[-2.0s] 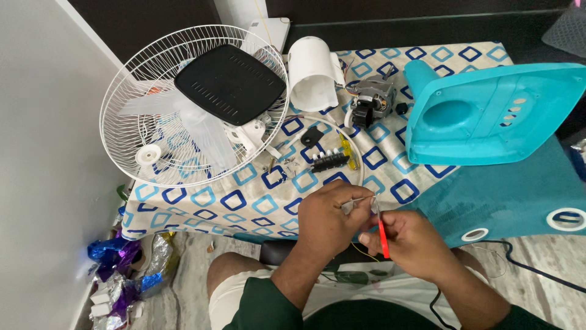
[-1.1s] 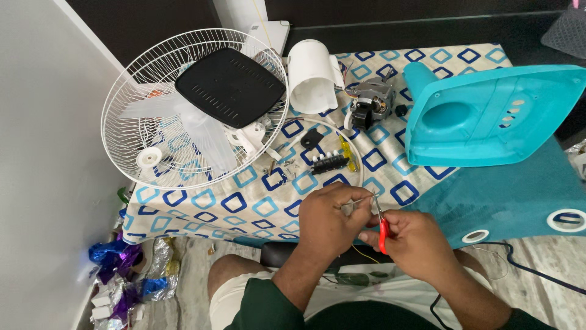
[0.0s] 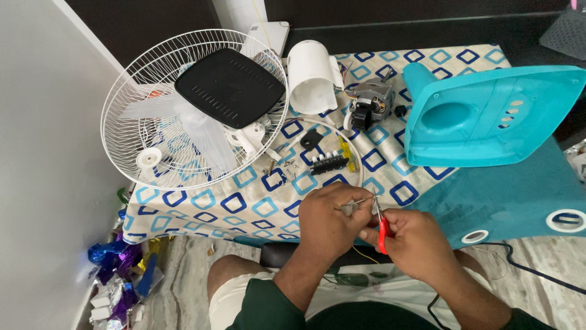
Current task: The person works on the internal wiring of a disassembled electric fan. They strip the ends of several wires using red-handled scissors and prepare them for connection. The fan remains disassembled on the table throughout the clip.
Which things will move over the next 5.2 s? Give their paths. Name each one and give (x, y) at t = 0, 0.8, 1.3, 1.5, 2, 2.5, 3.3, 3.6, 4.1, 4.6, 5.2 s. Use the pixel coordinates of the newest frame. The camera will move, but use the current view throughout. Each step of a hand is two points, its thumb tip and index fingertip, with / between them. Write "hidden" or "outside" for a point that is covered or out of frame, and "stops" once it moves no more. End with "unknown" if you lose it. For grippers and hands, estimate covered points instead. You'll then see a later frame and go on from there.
red-handled scissors: (381, 228) (382, 234) (393, 211) (390, 212) (392, 210) (391, 209) (388, 213) (387, 223) (383, 228) (384, 232) (378, 233)
white cable with thin colored wires: (353, 204) (348, 196) (358, 213) (358, 214) (359, 201) (358, 201) (358, 203) (357, 205) (357, 201) (353, 202) (352, 206)
left hand: (370, 202)/(367, 197) (359, 193)/(356, 188) (395, 243)/(382, 207) (384, 245)/(384, 206) (383, 233)/(377, 206) (381, 231)/(384, 210) (357, 208)/(359, 197) (362, 205)/(364, 204) (357, 200)/(361, 197) (360, 203)/(358, 198) (366, 207)/(364, 201)
right hand: (362, 235)/(376, 242) (363, 245)/(371, 244) (373, 214)/(371, 211) (369, 219)/(362, 212) (372, 220)/(373, 198) (378, 223)/(378, 186) (383, 221)/(379, 209) (383, 233)/(377, 215) (377, 238)/(371, 221) (378, 244)/(373, 223) (374, 246)/(370, 227)

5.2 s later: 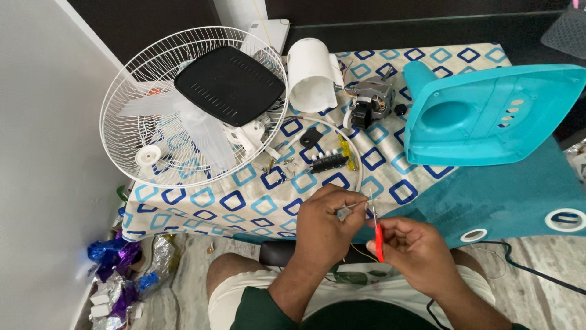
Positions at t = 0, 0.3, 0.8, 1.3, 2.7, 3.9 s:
red-handled scissors: (378, 233) (379, 234) (379, 237) (376, 240) (371, 242) (378, 241)
left hand: (365, 207)/(364, 200) (364, 208)/(364, 199) (364, 208)/(363, 200) (365, 211)/(362, 200) (359, 207)/(355, 205) (352, 200)/(350, 198)
right hand: (374, 245)/(370, 226) (373, 246)/(369, 227) (372, 249)/(367, 229) (369, 247)/(365, 245) (363, 245)/(356, 251) (373, 244)/(363, 239)

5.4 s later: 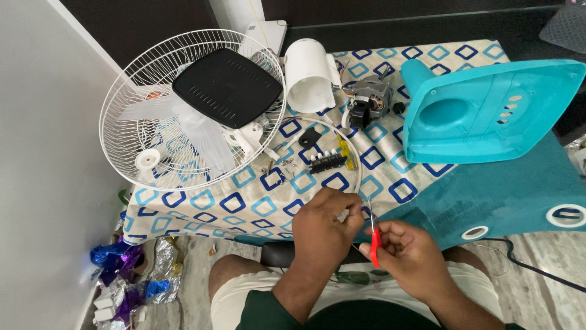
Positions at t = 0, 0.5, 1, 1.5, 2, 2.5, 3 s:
red-handled scissors: (375, 237) (376, 236) (383, 232) (380, 234) (404, 221) (419, 207) (401, 216)
white cable with thin colored wires: (351, 207) (350, 207) (349, 206) (349, 207) (356, 218) stops
left hand: (359, 208)/(359, 200) (360, 208)/(358, 200) (356, 206)/(354, 199) (359, 206)/(357, 200) (369, 219)/(369, 212) (367, 219)/(366, 214) (370, 221)/(369, 223)
right hand: (366, 248)/(366, 236) (366, 246)/(366, 236) (373, 240)/(371, 231) (371, 245)/(369, 234) (383, 223)/(396, 211) (397, 203)/(410, 195) (386, 220)/(394, 208)

